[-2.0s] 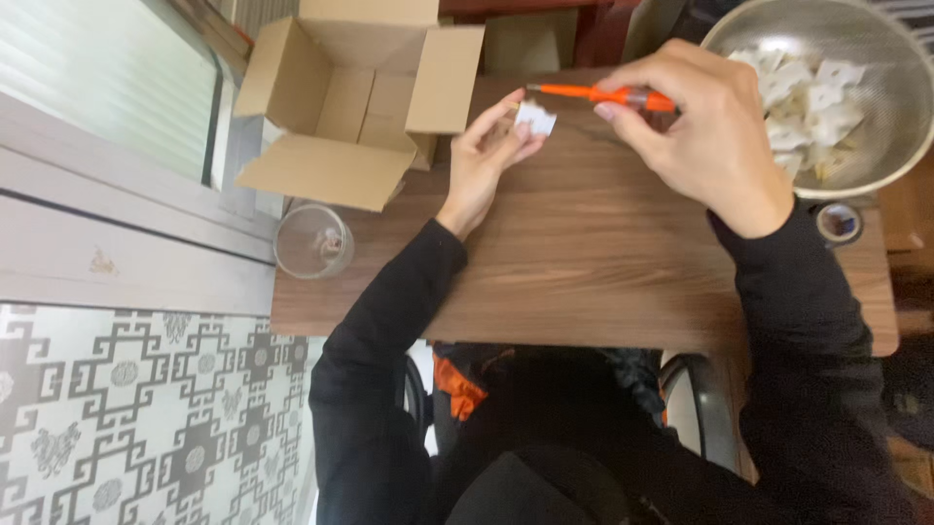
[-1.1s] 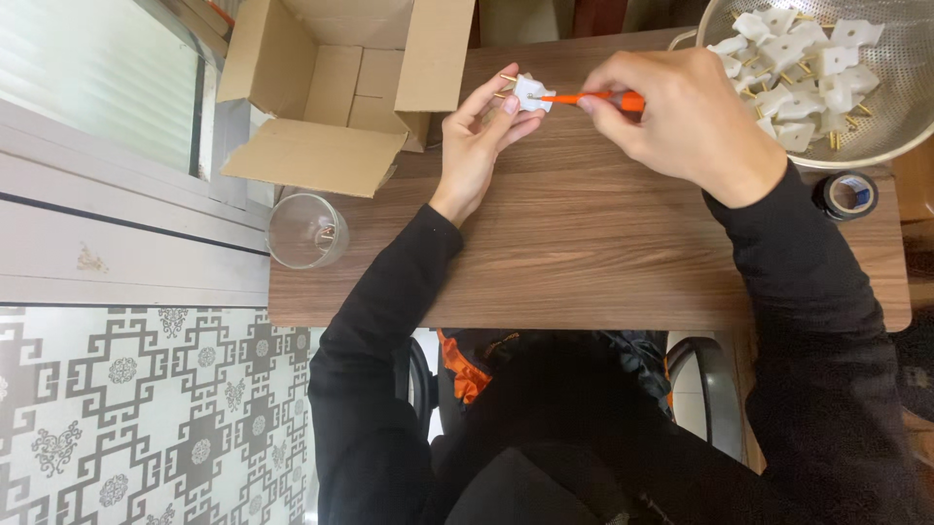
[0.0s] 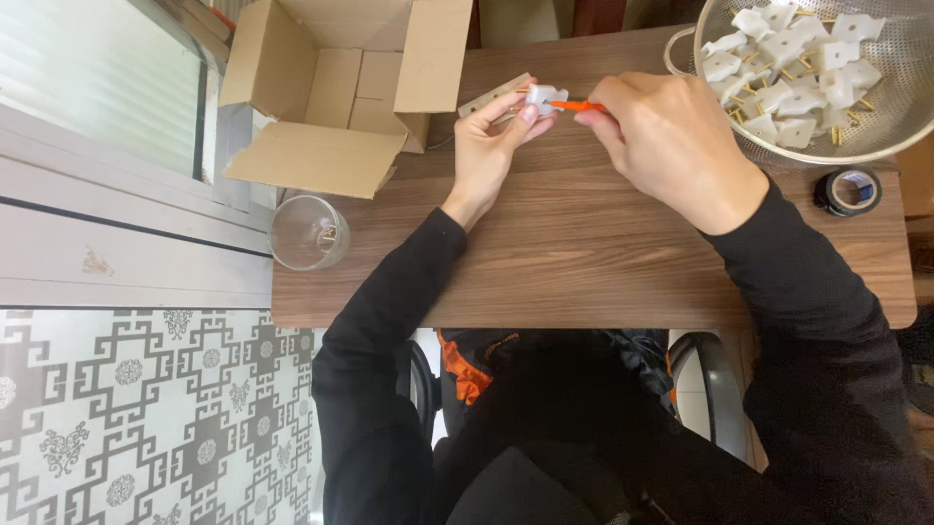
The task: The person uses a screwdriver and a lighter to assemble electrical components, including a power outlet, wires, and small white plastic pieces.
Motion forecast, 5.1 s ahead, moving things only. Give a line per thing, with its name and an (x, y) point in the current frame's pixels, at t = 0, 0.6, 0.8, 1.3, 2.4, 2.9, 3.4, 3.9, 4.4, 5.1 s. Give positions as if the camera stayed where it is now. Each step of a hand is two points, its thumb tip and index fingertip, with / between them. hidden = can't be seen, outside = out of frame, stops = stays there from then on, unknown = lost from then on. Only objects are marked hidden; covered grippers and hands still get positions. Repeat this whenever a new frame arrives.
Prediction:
white plastic plug base: (544, 101) (547, 105) (541, 98) (532, 97) (535, 107) (539, 109) (538, 109) (538, 118) stops
left hand: (534, 112)/(538, 95) (540, 111)/(545, 93) (530, 105)/(534, 89) (519, 99)/(520, 77) (522, 101)/(525, 85) (528, 105)/(536, 100) (528, 106)/(534, 102) stops
right hand: (581, 113)/(608, 115) (579, 121)/(603, 123) (593, 98)/(592, 93) (575, 108)/(588, 103) (572, 110)/(574, 92) (561, 108)/(587, 76) (586, 105)/(585, 81) (568, 128)/(584, 108) (568, 113)/(577, 106) (570, 118)/(582, 113)

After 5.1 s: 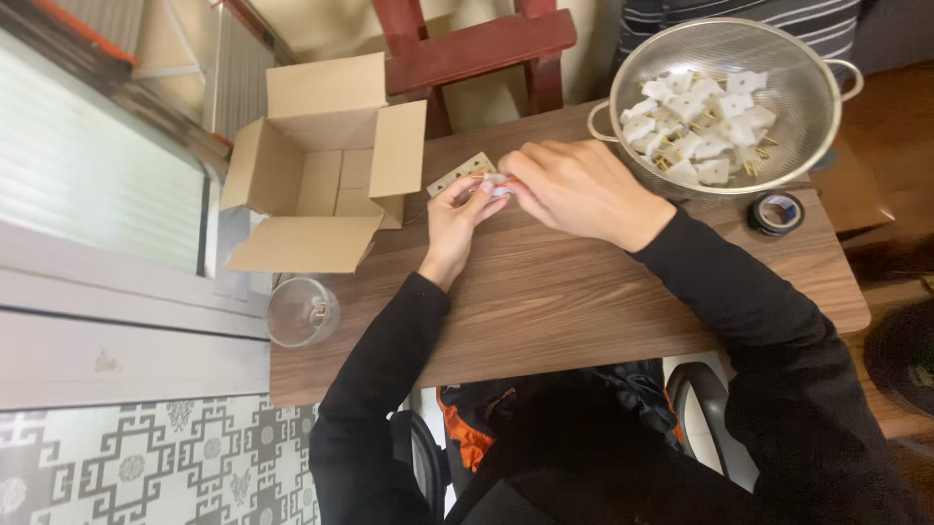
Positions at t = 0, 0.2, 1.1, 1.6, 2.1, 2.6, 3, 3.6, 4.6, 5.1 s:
orange screwdriver: (505, 181) (513, 184) (508, 184) (520, 187) (535, 190) (578, 172) (576, 167) (573, 171) (562, 171) (561, 200)
white plastic plug base: (498, 187) (496, 187) (499, 187) (502, 188) (506, 187) (516, 197) (533, 209) (536, 203) (531, 203) (522, 172)
white plastic plug cover: (496, 182) (496, 182) (499, 184) (503, 183) (506, 183) (516, 193) (534, 210) (537, 204) (531, 202) (522, 171)
left hand: (490, 181)/(490, 173) (491, 183)/(491, 175) (491, 183)/(490, 171) (496, 185)/(493, 173) (499, 188)/(497, 177) (512, 203)/(509, 187) (524, 223)/(530, 210) (527, 216)/(532, 198) (522, 210)/(527, 192) (510, 178)/(514, 156)
right hand: (512, 185)/(522, 180) (512, 185)/(525, 179) (517, 182)/(529, 177) (534, 186)/(545, 188) (554, 189)/(557, 193) (596, 159)/(593, 166) (592, 156)/(592, 163) (589, 160)/(588, 166) (570, 177)/(569, 160) (600, 207)/(589, 196)

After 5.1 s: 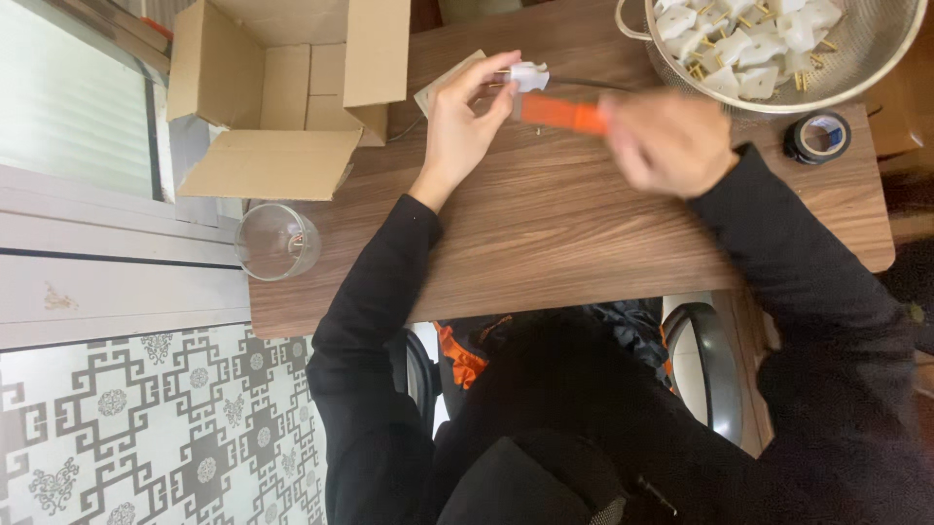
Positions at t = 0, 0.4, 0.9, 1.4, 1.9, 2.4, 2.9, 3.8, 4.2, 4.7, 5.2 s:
orange screwdriver: (572, 115) (545, 181) (540, 178) (545, 177) (545, 177) (545, 177) (545, 177) (545, 177) (532, 180) (526, 169) (537, 39)
white plastic plug base: (528, 77) (523, 80) (532, 110) (533, 93) (537, 98) (532, 103) (535, 103) (525, 104) stops
white plastic plug cover: (528, 76) (523, 78) (531, 108) (532, 88) (548, 67) (569, 66) stops
thin two-core cable with brass pin: (569, 82) (565, 80) (565, 114) (561, 112) (558, 110) (554, 108) (557, 105) (543, 110) (539, 107) (536, 101) (533, 97)
brass plug pin: hidden hidden hidden (506, 101) (509, 102) (510, 101) (514, 102) (485, 102) (485, 89) (483, 85) (483, 78)
left hand: (513, 85)/(520, 55) (509, 84)/(517, 60) (519, 110)/(528, 91) (529, 116)/(525, 61) (529, 107)/(531, 73) (528, 104)/(529, 92) (525, 105)/(530, 98) (509, 104)/(510, 99) (501, 97)/(503, 90) (491, 94)/(497, 74) (490, 93)/(477, 57)
right hand: (620, 125)/(608, 111) (559, 189)/(554, 169) (547, 175)/(556, 148) (536, 100)/(535, 78) (559, 80)/(558, 66) (581, 79)/(584, 70) (568, 107)/(576, 102) (544, 113)/(545, 105) (521, 190)/(537, 168) (536, 173)/(538, 166) (526, 58)/(522, 34)

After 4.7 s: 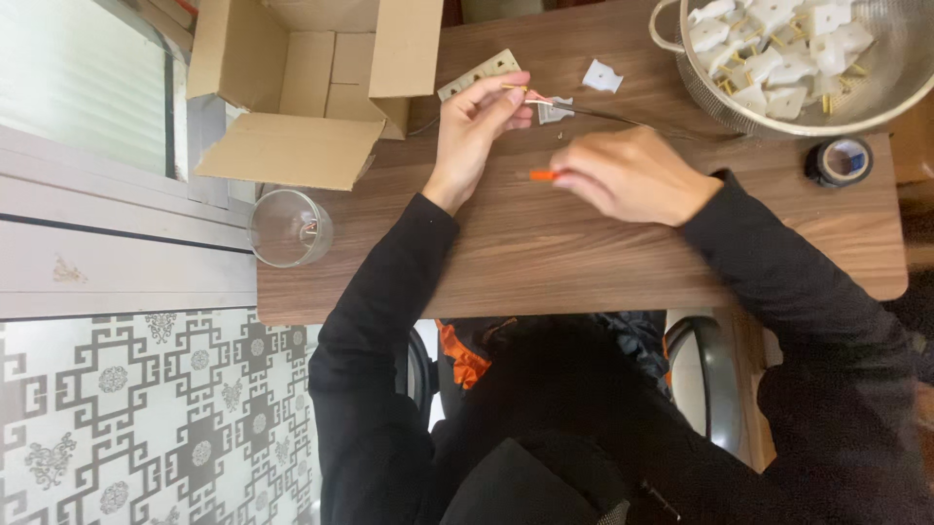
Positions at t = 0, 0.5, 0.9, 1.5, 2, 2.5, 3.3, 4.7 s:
orange screwdriver: (546, 175) (572, 45) outside outside outside outside outside outside
thin two-core cable with brass pin: (566, 108) (564, 104) (555, 10) (567, 31) (565, 34) (533, 15) (559, 22) (562, 26)
brass plug pin: (514, 88) (515, 80) (538, 18) (529, 8) outside outside outside outside
left hand: (521, 96)/(529, 78) (521, 96)/(511, 59) (554, 32)/outside (544, 18)/outside (534, 13)/outside outside (526, 1)/outside (528, 1)/outside
right hand: (559, 180)/(562, 173) (564, 64)/(562, 39) outside outside outside outside outside outside

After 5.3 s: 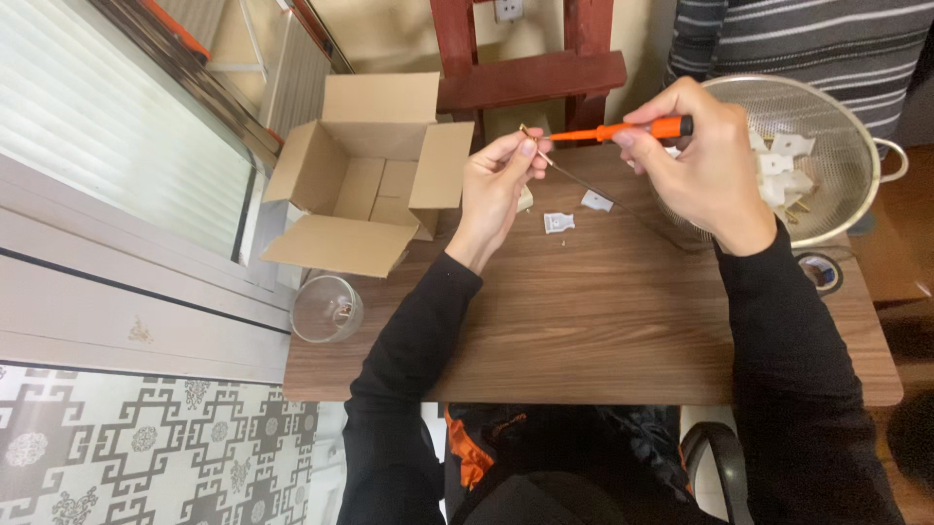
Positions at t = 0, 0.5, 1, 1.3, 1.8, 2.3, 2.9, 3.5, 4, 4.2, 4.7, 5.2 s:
orange screwdriver: (619, 131) (614, 134) (614, 135) (614, 135) (610, 138) (628, 120) (593, 166) (615, 131) (602, 161) (598, 166) (599, 161) (602, 148)
thin two-core cable with brass pin: (555, 166) (561, 172) (560, 171) (560, 169) (561, 169) (561, 170) (563, 167) (591, 126) (571, 157) (571, 160) (572, 158) (581, 148)
brass plug pin: (527, 133) (531, 131) (532, 132) (533, 130) (534, 134) (531, 137) (541, 146) (538, 134) (552, 148) (550, 150) stops
left hand: (532, 144)/(542, 135) (535, 146)/(546, 134) (536, 147)/(545, 136) (535, 146)/(546, 136) (537, 148)/(546, 137) (534, 148)/(545, 141) (543, 153)/(556, 145) (540, 149)/(551, 138) (553, 155)/(567, 151) (555, 157)/(565, 152) (559, 156)/(560, 142) (563, 160)/(558, 145)
right hand: (618, 129)/(636, 127) (630, 128)/(637, 130) (628, 137)/(636, 113) (624, 137)/(639, 108) (620, 141)/(629, 127) (637, 113)/(639, 110) (568, 178)/(571, 184) (590, 133)/(595, 133) (568, 152)/(557, 150) (572, 154)/(561, 152) (571, 148)/(566, 146) (574, 158)/(568, 149)

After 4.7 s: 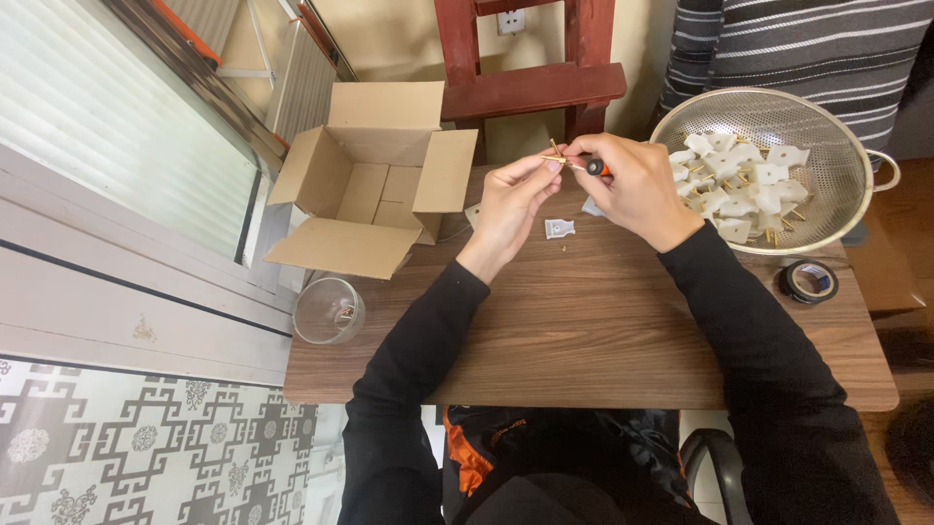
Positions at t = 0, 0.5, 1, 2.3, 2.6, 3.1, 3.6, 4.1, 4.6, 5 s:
brass plug pin: (553, 159) (552, 162) (556, 159) (552, 166) (550, 173) (555, 162) (562, 154) (561, 142) stops
left hand: (561, 163)/(562, 149) (565, 166)/(560, 151) (557, 160)/(562, 146) (555, 168)/(557, 156) (554, 166)/(555, 158) (557, 174)/(554, 146) (560, 168)/(553, 142) (550, 168)/(543, 128) (552, 167)/(550, 127) (542, 157)/(543, 144)
right hand: (573, 155)/(569, 153) (575, 164)/(570, 156) (579, 161)/(573, 152) (570, 162)/(561, 159) (572, 167)/(559, 170) (567, 167)/(559, 158) stops

